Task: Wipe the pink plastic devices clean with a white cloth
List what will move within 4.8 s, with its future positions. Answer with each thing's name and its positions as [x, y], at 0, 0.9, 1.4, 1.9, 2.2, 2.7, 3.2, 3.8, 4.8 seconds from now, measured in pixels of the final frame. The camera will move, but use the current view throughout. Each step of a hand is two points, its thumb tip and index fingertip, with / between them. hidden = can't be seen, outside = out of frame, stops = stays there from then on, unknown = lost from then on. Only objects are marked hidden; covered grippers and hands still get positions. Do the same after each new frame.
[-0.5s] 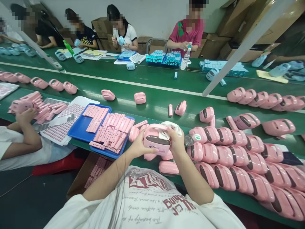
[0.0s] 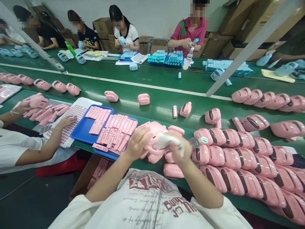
white cloth: [167, 141] [160, 115] [166, 102] [140, 110] [126, 130] [127, 131] [151, 121] [158, 122] [148, 127]
pink toy speaker with handle: [153, 137] [152, 125] [161, 106] [164, 105] stops
pink toy microphone: hidden hidden hidden [123, 135] [124, 135] [126, 134] [128, 134] [135, 132] [137, 132]
left hand: [151, 143]/[154, 136] [144, 136]/[142, 125] [128, 145]/[128, 144] [123, 131]/[128, 130] [110, 130]/[132, 130] unknown
right hand: [173, 139]/[168, 136] [152, 115]/[157, 116] [162, 98]/[163, 100] [142, 108]/[140, 107] [126, 144]/[119, 139] [123, 153]/[119, 147] [156, 121]/[155, 115] [168, 123]/[163, 121] [150, 125]/[147, 125]

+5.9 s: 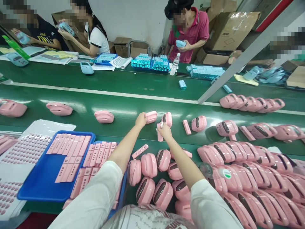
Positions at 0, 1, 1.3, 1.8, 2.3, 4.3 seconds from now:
white cloth: [161, 125] [133, 181] [136, 226] [163, 216] [169, 199] hidden
pink toy speaker with handle: [151, 117] [118, 194] [125, 210] outside [145, 198] [127, 204]
pink toy microphone: [159, 134] [172, 175] stops
left hand: [147, 118]/[147, 116] [119, 168]/[114, 162] unknown
right hand: [158, 128]/[160, 125] [133, 202]/[120, 179] outside [158, 226]/[137, 196] [160, 200]/[159, 181] unknown

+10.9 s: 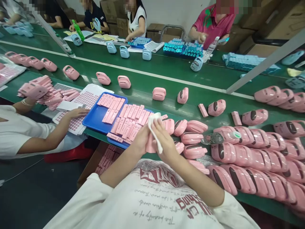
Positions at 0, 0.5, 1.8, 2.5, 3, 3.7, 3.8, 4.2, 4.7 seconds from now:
white cloth: [154, 127] [187, 136] [173, 112] [186, 97] [160, 112] [180, 125] [181, 140] [180, 139] [193, 124]
pink toy speaker with handle: [159, 94] [159, 94] [159, 94] [163, 97] [153, 107] [163, 131] [165, 133] [172, 125] [176, 130]
pink toy microphone: [151, 141] [163, 138] [171, 107] [183, 101] stops
left hand: [153, 120]/[158, 124] [168, 130]/[168, 130] [169, 104]/[169, 100] [157, 97]/[160, 95] [161, 98]/[156, 96] [171, 117]/[166, 111] [173, 119]/[169, 112] [164, 111]/[166, 111] [174, 145]/[171, 121]
right hand: [156, 141]/[151, 125] [203, 131]/[195, 130] [170, 113]/[169, 110] [186, 95]/[186, 94] [160, 128]/[158, 111] [172, 136]/[174, 115] [175, 138]/[170, 118] [182, 128]/[177, 122] [187, 118]/[178, 119]

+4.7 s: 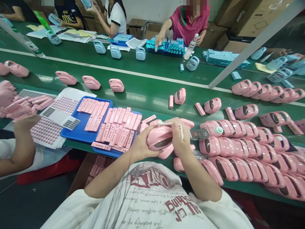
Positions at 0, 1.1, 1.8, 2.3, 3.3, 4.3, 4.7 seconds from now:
white cloth: [176, 128] [161, 126] [157, 124] [176, 125] [152, 128] [168, 89] [134, 122]
pink toy speaker with handle: [160, 137] [156, 141] [154, 119] [157, 127] [154, 139] [165, 93] [165, 93]
pink toy microphone: hidden hidden hidden hidden hidden [113, 135] [132, 131]
left hand: [162, 150]/[157, 125] [154, 145]/[155, 133] [151, 126]/[152, 126] [145, 121]/[158, 122] [156, 148]/[151, 132] [116, 140]/[113, 139] [135, 134]/[134, 125]
right hand: [170, 123]/[162, 124] [162, 126]/[155, 132] [141, 144]/[138, 129] [167, 137]/[177, 119] [145, 132]/[146, 128] [169, 84]/[167, 86] [136, 125]/[130, 120]

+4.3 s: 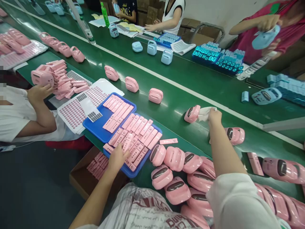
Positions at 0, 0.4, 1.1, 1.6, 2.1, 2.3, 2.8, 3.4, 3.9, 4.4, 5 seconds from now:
white cloth: [205, 113] [157, 154] [209, 193] [177, 227] [188, 203] [163, 209] [191, 195] [197, 209] [184, 199] [176, 184] [195, 118]
pink toy microphone: [127, 142] [149, 159] [175, 203] [173, 215] [170, 204] [171, 205] [176, 209] [141, 188] [148, 180] [157, 169] [195, 124]
left hand: [127, 149]/[125, 146] [151, 163]/[154, 150] [171, 216]/[174, 183] [169, 214]/[172, 199] [168, 176]/[178, 199] [163, 170]/[174, 201] [168, 175]/[181, 204] [138, 191]/[144, 182] [147, 183]/[144, 184] [153, 178]/[159, 163] [165, 139]/[171, 131]
right hand: [211, 108]/[207, 109] [158, 161]/[152, 149] [232, 221]/[210, 184] outside/[176, 226] outside/[180, 192] outside/[147, 226] [202, 213]/[183, 187] [209, 221]/[193, 201] [197, 208]/[183, 191] [189, 180]/[179, 175] [192, 113]/[194, 114]

